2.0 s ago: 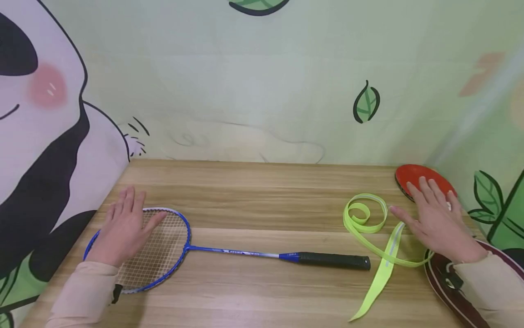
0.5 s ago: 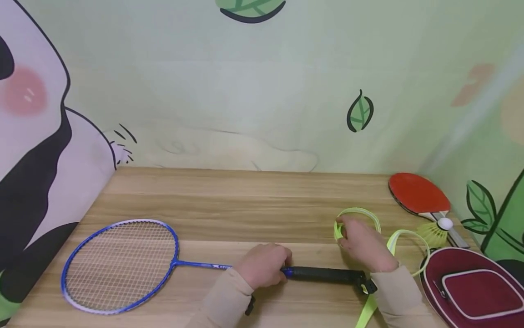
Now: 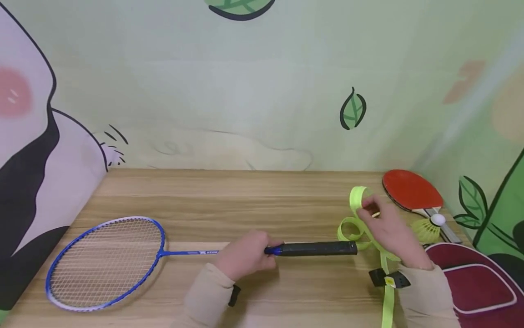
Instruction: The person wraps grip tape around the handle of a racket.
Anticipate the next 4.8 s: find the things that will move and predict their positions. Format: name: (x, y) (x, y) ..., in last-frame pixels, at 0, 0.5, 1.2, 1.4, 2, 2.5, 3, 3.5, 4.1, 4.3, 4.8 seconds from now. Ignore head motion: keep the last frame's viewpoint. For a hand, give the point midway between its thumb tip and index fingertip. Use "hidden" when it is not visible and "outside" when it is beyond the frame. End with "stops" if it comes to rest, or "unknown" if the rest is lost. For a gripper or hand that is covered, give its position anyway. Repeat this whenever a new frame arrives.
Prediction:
blue badminton racket with black handle: (201, 252) (193, 232) (172, 208) (169, 212) (171, 211) (162, 219) (166, 219) (172, 215) (172, 228) (176, 231) (175, 232)
neon yellow grip tape: (370, 235) (369, 202) (371, 211) (363, 221) (362, 221) (340, 206) (345, 208) (339, 206) hidden hidden hidden
left hand: (274, 246) (276, 220) (266, 188) (268, 188) (268, 185) (256, 177) (261, 181) (271, 190) (275, 191) stops
right hand: (348, 206) (373, 183) (310, 200) (299, 204) (313, 201) (356, 168) (369, 160) (346, 162) (295, 190) (297, 199) (288, 202)

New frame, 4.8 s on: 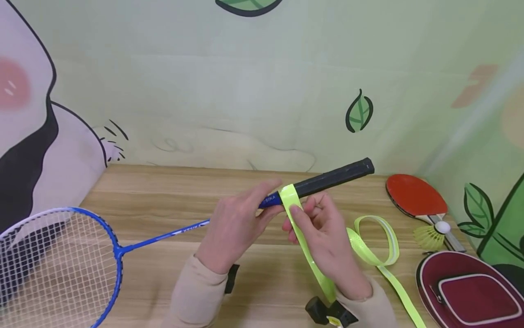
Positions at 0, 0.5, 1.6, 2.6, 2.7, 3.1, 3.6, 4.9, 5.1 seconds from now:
blue badminton racket with black handle: (174, 234) (174, 236) (176, 230) (184, 237) (182, 237) (179, 222) (173, 229) (187, 225) (185, 225)

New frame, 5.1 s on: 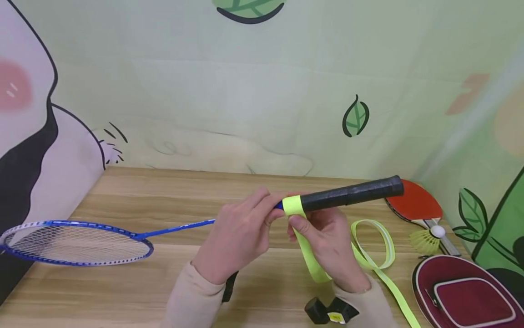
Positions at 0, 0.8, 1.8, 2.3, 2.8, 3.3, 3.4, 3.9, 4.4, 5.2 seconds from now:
blue badminton racket with black handle: (183, 227) (179, 226) (174, 225) (176, 233) (177, 234) (181, 233) (181, 234) (177, 227) (175, 229) (183, 215)
neon yellow grip tape: (311, 259) (311, 256) (308, 252) (304, 252) (307, 251) (308, 252) (308, 252) (307, 248) (305, 246) (299, 214)

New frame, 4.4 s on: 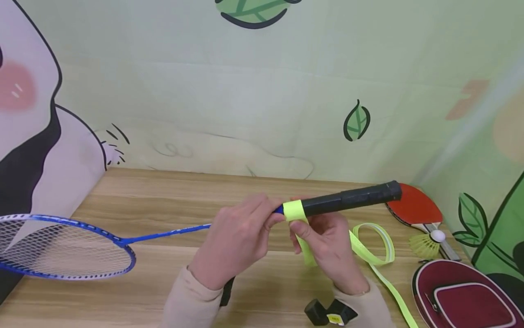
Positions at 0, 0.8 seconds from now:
blue badminton racket with black handle: (177, 231) (185, 218)
neon yellow grip tape: (306, 250) (301, 218)

